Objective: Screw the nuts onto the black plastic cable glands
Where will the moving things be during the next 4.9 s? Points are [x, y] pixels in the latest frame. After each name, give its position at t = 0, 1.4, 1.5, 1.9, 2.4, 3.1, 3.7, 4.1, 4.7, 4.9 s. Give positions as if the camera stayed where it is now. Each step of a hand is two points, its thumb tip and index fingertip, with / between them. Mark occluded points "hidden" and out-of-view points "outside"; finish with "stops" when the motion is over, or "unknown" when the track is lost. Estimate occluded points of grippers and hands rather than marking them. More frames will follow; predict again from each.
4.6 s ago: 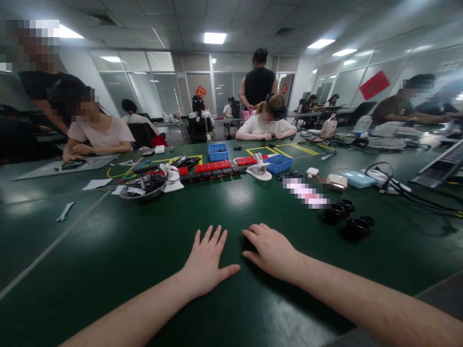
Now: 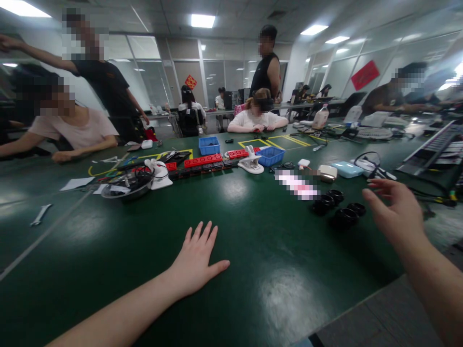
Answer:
black cable gland with nut: [323, 204] [293, 212] [286, 216] [260, 224] [217, 226] [197, 209] [197, 201] stops
right hand: [362, 192]/[369, 182] [293, 216]/[291, 215] [286, 220]/[284, 219] [261, 231]/[258, 230] [216, 232]/[216, 231] [194, 215]/[196, 211] [194, 207]/[192, 189] [194, 207]/[195, 185] [218, 211]/[218, 189] [294, 176]/[294, 174]

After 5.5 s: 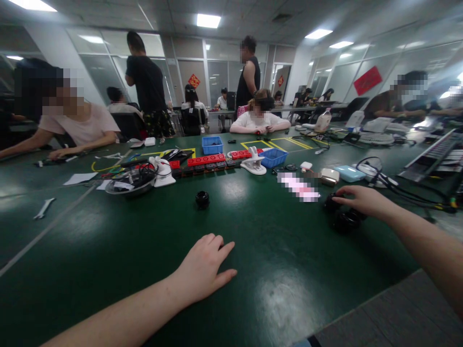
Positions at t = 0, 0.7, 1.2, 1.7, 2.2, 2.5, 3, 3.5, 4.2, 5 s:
black cable gland with nut: [311, 210] [288, 218] [234, 209] [220, 198] [216, 193] [216, 194] [218, 193] [217, 192] stops
left hand: [234, 271]/[235, 244] [234, 272]/[236, 244] [231, 264]/[233, 246] [232, 267]/[236, 246] [237, 284]/[242, 244] [237, 282]/[243, 243] [232, 260]/[232, 234] [222, 226]/[219, 212] [228, 237]/[227, 221] [250, 305]/[254, 260]

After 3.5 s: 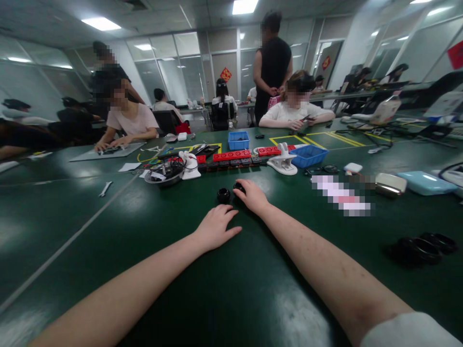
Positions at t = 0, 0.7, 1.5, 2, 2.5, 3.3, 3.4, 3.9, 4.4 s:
black cable gland with nut: [415, 253] [415, 253] [416, 254] [320, 257] [249, 229] [225, 199] stops
left hand: [241, 227]/[239, 212] [246, 240]/[247, 222] [263, 322]/[273, 273] [261, 321]/[272, 288] [258, 306]/[269, 306] [259, 322]/[254, 318] [258, 323]/[254, 318] [258, 324]/[254, 321] [248, 318]/[261, 319]
right hand: [235, 190]/[235, 181] [236, 189]/[244, 174] [427, 262]/[426, 252] [329, 268]/[321, 261] [249, 237]/[247, 230] [222, 203]/[225, 198] [222, 204]/[225, 199] [220, 207]/[225, 204] [221, 206]/[222, 186]

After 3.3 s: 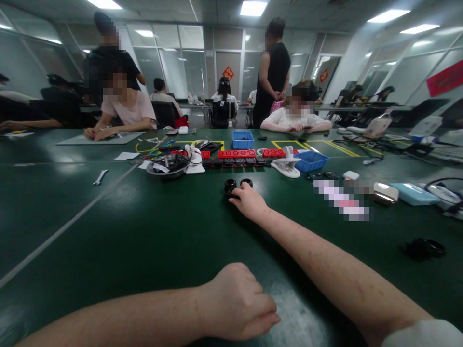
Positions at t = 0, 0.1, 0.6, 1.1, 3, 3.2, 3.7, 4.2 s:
black plastic nut: [428, 247] [428, 247] [428, 247] [428, 247] [419, 246] [395, 246] [328, 238] [269, 230]
black cable gland body: [419, 251] [419, 251] [419, 251] [419, 251] [411, 250] [388, 251] [323, 243] [268, 234]
left hand: [277, 317]/[268, 313] [277, 317]/[268, 313] [277, 318]/[269, 316] [266, 313]/[277, 314] [265, 315]/[282, 324] [267, 315]/[285, 321] [277, 322]/[276, 325] [286, 344]/[273, 328]
right hand: [230, 200]/[232, 195] [230, 200]/[232, 196] [229, 203]/[233, 201] [231, 202]/[233, 183] [413, 245]/[415, 247] [393, 245]/[392, 247] [323, 242]/[319, 243] [268, 236]/[267, 236]

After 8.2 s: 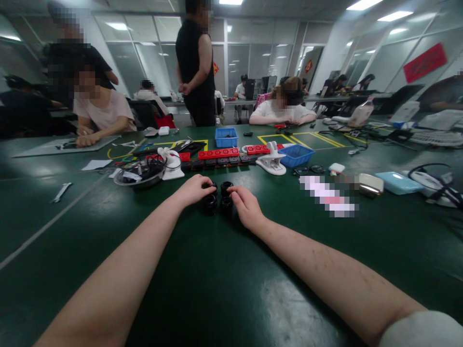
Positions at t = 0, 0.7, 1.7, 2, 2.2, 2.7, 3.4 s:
black cable gland with nut: [209, 189] [193, 191] [172, 281] [197, 296] [215, 292] [230, 281] [232, 279]
left hand: [216, 188]/[212, 189] [197, 192]/[190, 195] [178, 292]/[166, 296] [201, 318]/[193, 315] [220, 316]/[212, 310] [235, 301]/[232, 264] [241, 310]/[239, 250]
right hand: [232, 193]/[226, 191] [233, 193]/[228, 188] [237, 194]/[232, 190] [224, 208]/[227, 211] [218, 218]/[224, 225] [224, 211]/[228, 220] [221, 218]/[228, 230]

